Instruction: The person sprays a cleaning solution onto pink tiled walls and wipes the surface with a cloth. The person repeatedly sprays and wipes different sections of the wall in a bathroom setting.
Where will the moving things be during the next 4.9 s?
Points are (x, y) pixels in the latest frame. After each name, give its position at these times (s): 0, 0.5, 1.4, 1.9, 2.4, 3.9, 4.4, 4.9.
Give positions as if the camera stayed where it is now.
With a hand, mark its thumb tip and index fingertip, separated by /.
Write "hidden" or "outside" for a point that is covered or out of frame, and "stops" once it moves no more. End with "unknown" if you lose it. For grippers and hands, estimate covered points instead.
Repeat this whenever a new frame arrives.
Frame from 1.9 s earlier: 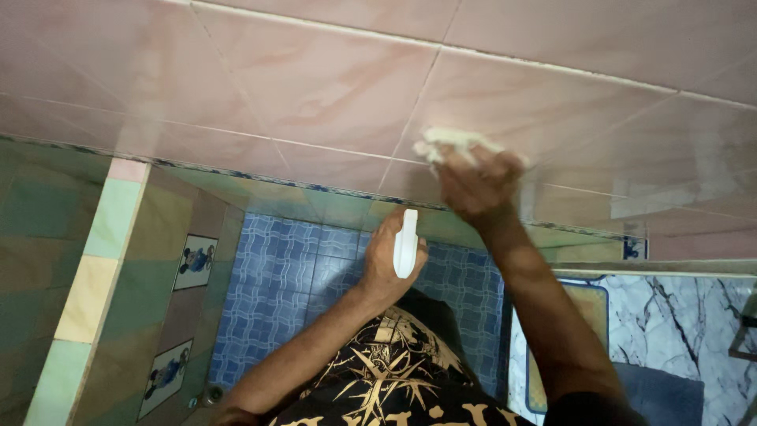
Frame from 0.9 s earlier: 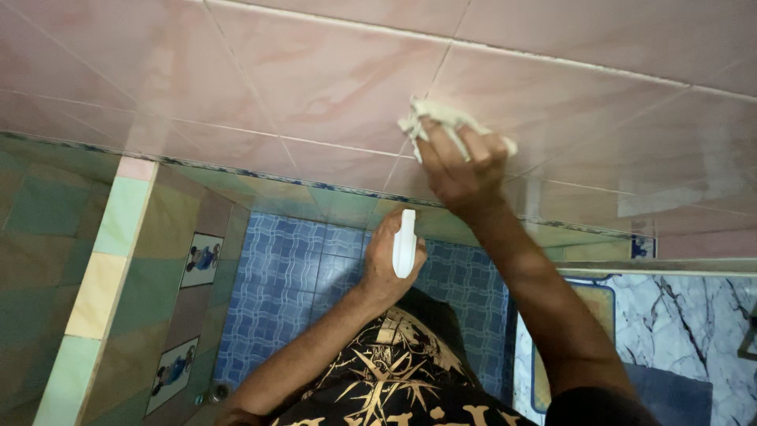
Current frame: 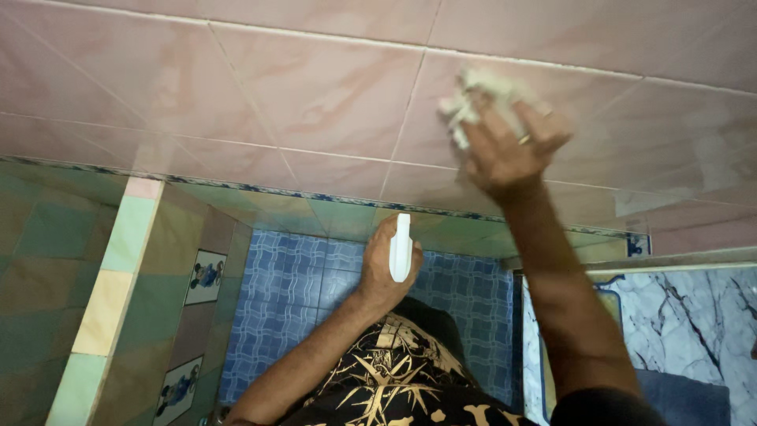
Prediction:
blue spray bottle with white trigger: (401, 252) (398, 252) (405, 258) (428, 219) (394, 228) (367, 252) stops
off-white cleaning cloth: (485, 104) (449, 182) (452, 248) (460, 247) (536, 179) (526, 176) (495, 188) (521, 181)
left hand: (413, 243)/(405, 215) (413, 243)/(407, 216) (424, 250)/(421, 229) (450, 221)/(445, 199) (424, 216)/(419, 195) (386, 232)/(414, 216) (385, 226)/(413, 209) (387, 228)/(416, 209)
right hand: (446, 113)/(466, 115) (474, 191)/(467, 173) (470, 246)/(450, 230) (465, 249)/(455, 233) (504, 170)/(537, 151) (489, 182)/(492, 161) (417, 216)/(441, 169) (443, 201)/(478, 146)

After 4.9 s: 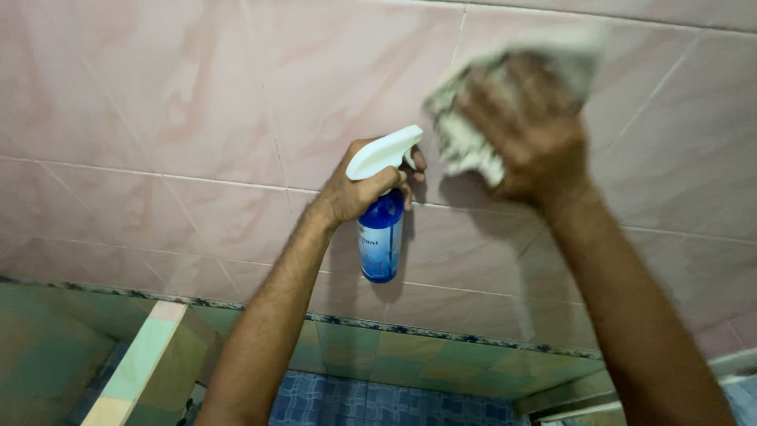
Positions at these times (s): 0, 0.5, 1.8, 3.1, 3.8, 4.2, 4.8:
blue spray bottle with white trigger: (382, 208) (390, 193) (393, 198) (399, 192) stops
off-white cleaning cloth: (503, 104) (499, 130) (485, 181) (591, 66) (553, 152) (582, 123) (571, 154)
left hand: (397, 174)/(421, 160) (404, 161)/(430, 146) (405, 178)/(432, 164) (410, 172)/(433, 156) (413, 170)/(436, 155) (410, 166)/(431, 147) (411, 164)/(429, 151)
right hand: (443, 147)/(459, 84) (434, 197)/(443, 131) (450, 206)/(458, 161) (539, 101)/(578, 31) (515, 169)/(541, 126) (532, 142)/(563, 95) (536, 156)/(568, 118)

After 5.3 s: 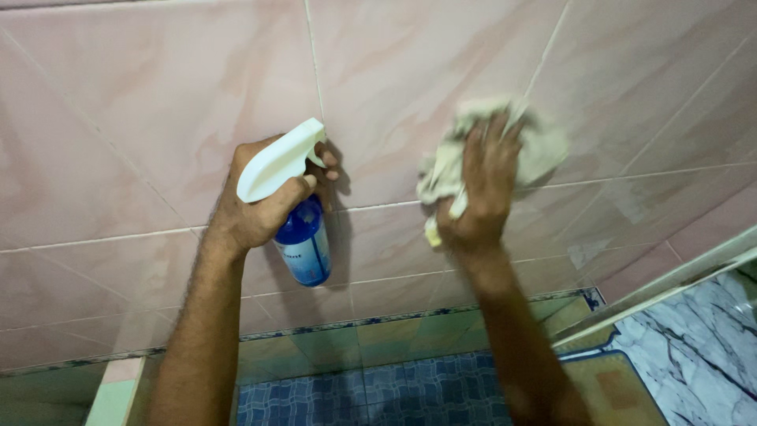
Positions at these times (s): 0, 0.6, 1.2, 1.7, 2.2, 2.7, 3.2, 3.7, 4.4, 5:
off-white cleaning cloth: (490, 160) (529, 64) (456, 192) (476, 45) (464, 112) (539, 123) (478, 53) (473, 117) (475, 69) (442, 169)
right hand: (451, 172)/(480, 130) (488, 104)/(513, 28) (410, 241)/(415, 188) (454, 89)/outside (397, 215)/(412, 115) (452, 166)/(479, 113) (428, 113)/(485, 30) (432, 147)/(442, 110) (511, 31)/outside (419, 186)/(408, 182)

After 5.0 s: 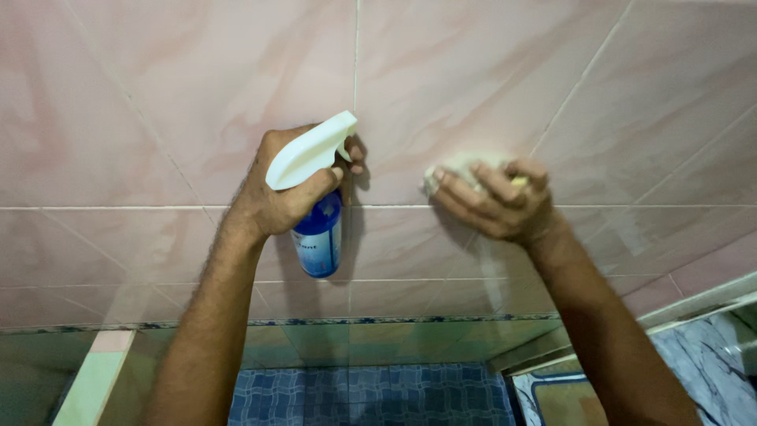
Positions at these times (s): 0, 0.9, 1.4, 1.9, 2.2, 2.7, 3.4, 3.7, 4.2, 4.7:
blue spray bottle with white trigger: (316, 205) (310, 211) (315, 214) (315, 217) (314, 217) (315, 223) (318, 220) stops
off-white cleaning cloth: (471, 174) (448, 193) (497, 43) (441, 187) (489, 5) (435, 205) (453, 32) (422, 210) (445, 11) (423, 133)
left hand: (330, 175)/(353, 155) (330, 180)/(354, 163) (337, 182)/(358, 166) (336, 181)/(359, 166) (335, 184)/(358, 168) (338, 188)/(360, 174) (337, 188)/(360, 172) (343, 190)/(365, 176) (345, 187)/(366, 173) (337, 193)/(370, 173)
right hand: (443, 188)/(435, 183) (426, 210)/(419, 205) (463, 72)/(471, 44) (420, 208)/(412, 204) (456, 31)/(456, 1) (409, 225)/(400, 222) (420, 64)/(426, 38) (399, 233)/(393, 224) (420, 40)/(415, 11) (387, 163)/(381, 149)

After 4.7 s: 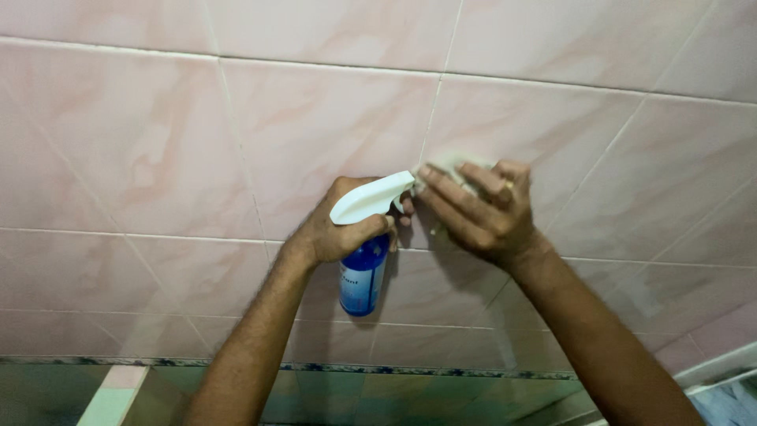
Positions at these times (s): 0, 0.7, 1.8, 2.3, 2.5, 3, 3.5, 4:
off-white cleaning cloth: (455, 175) (443, 230) (559, 100) (533, 198) (501, 247) (560, 87) (486, 229) (512, 82)
right hand: (423, 199)/(419, 187) (415, 253)/(414, 245) (525, 119)/(539, 104) (495, 214)/(509, 204) (474, 267)/(474, 261) (544, 108)/(547, 90) (458, 249)/(459, 242) (494, 108)/(493, 88)

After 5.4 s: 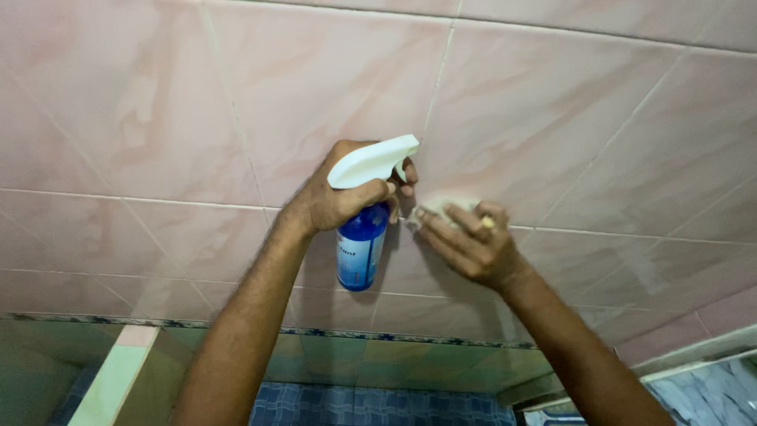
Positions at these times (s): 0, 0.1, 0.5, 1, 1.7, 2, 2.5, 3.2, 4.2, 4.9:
blue spray bottle with white trigger: (364, 217) (365, 217) (367, 216) (372, 214) (369, 213) (369, 214) (364, 214) (365, 213) (414, 200) hidden
off-white cleaning cloth: (447, 213) (461, 177) (496, 36) (445, 212) (556, 179) (588, 68) (471, 187) (447, 193) (493, 232) (607, 74)
left hand: (382, 189)/(410, 178) (385, 188)/(412, 175) (383, 192)/(414, 177) (389, 190)/(417, 181) (386, 193)/(412, 177) (387, 190)/(412, 172) (384, 186)/(409, 172) (381, 184)/(408, 170) (454, 139)/(461, 137) unknown
right hand: (428, 233)/(423, 224) (434, 202)/(436, 190) (478, 59)/(471, 36) (414, 235)/(414, 221) (515, 183)/(539, 166) (598, 75)/(599, 52) (441, 208)/(439, 198) (417, 212)/(414, 202) (484, 243)/(483, 230) (599, 107)/(603, 73)

